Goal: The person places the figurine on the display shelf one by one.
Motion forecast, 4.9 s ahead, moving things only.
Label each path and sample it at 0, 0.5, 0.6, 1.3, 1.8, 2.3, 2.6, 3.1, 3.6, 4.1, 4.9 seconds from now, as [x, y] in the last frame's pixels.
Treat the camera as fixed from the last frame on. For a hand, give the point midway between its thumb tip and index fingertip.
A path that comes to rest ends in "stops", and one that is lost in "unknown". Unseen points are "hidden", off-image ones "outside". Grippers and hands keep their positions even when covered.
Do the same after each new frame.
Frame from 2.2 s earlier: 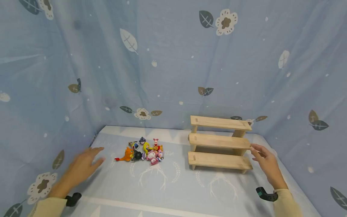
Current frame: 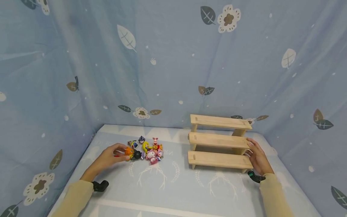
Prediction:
orange and yellow figurine: [128, 152] [128, 151] [128, 151] [128, 150] [128, 151] [128, 150] [128, 149] [128, 148] [130, 144] [133, 140] [138, 134]
left hand: [126, 153] [128, 152] [127, 151] [127, 151] [129, 153] [128, 151] [129, 151] [127, 148] [130, 143] [134, 140] [136, 132]

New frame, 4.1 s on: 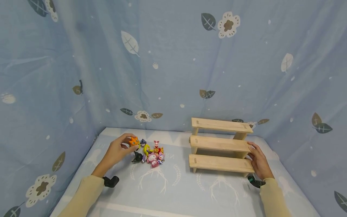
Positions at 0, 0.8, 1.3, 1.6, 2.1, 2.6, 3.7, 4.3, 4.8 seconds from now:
orange and yellow figurine: [134, 142] [139, 136] [143, 134] [146, 133] [155, 132] [162, 132] [186, 121] [203, 118] [208, 119]
left hand: [135, 142] [138, 134] [141, 133] [145, 132] [153, 131] [161, 131] [185, 119] [203, 117] [208, 118]

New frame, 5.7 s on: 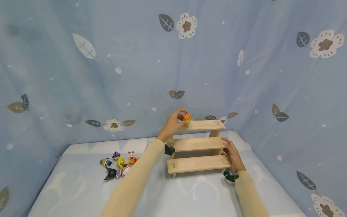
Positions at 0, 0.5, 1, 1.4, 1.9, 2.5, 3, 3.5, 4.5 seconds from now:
orange and yellow figurine: [187, 118] [203, 119] [212, 119] stops
left hand: [188, 118] [205, 119] [214, 119] [215, 119] [215, 118] [209, 117] [196, 120] [178, 123] [134, 138]

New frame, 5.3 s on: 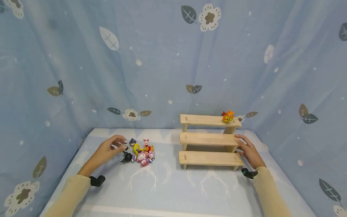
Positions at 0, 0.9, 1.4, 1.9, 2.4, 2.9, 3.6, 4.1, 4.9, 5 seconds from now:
left hand: [124, 143] [125, 157] [123, 155] [123, 156] [124, 153] [137, 156] [142, 158] [143, 161] [143, 163] [143, 164]

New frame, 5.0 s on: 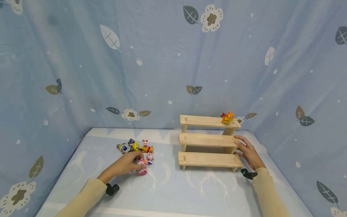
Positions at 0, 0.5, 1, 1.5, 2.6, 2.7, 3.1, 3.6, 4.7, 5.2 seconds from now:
pink and white bunny figurine: [142, 166] [143, 167] [144, 168] [144, 163] [143, 165] [143, 165] [143, 165] [144, 167] [148, 149] [151, 145]
left hand: [142, 164] [143, 167] [144, 167] [145, 163] [143, 163] [143, 163] [144, 162] [144, 164] [148, 148] [152, 143]

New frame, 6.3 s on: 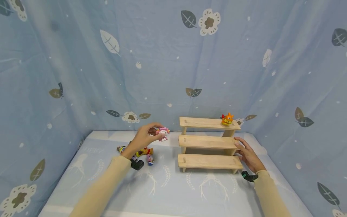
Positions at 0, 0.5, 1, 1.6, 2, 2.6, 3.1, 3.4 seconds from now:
pink and white bunny figurine: [163, 133] [173, 127] [182, 124] [195, 120] [201, 118] [210, 118] [213, 119] [217, 120]
left hand: [163, 132] [173, 126] [182, 123] [195, 119] [201, 116] [209, 116] [214, 117] [217, 119]

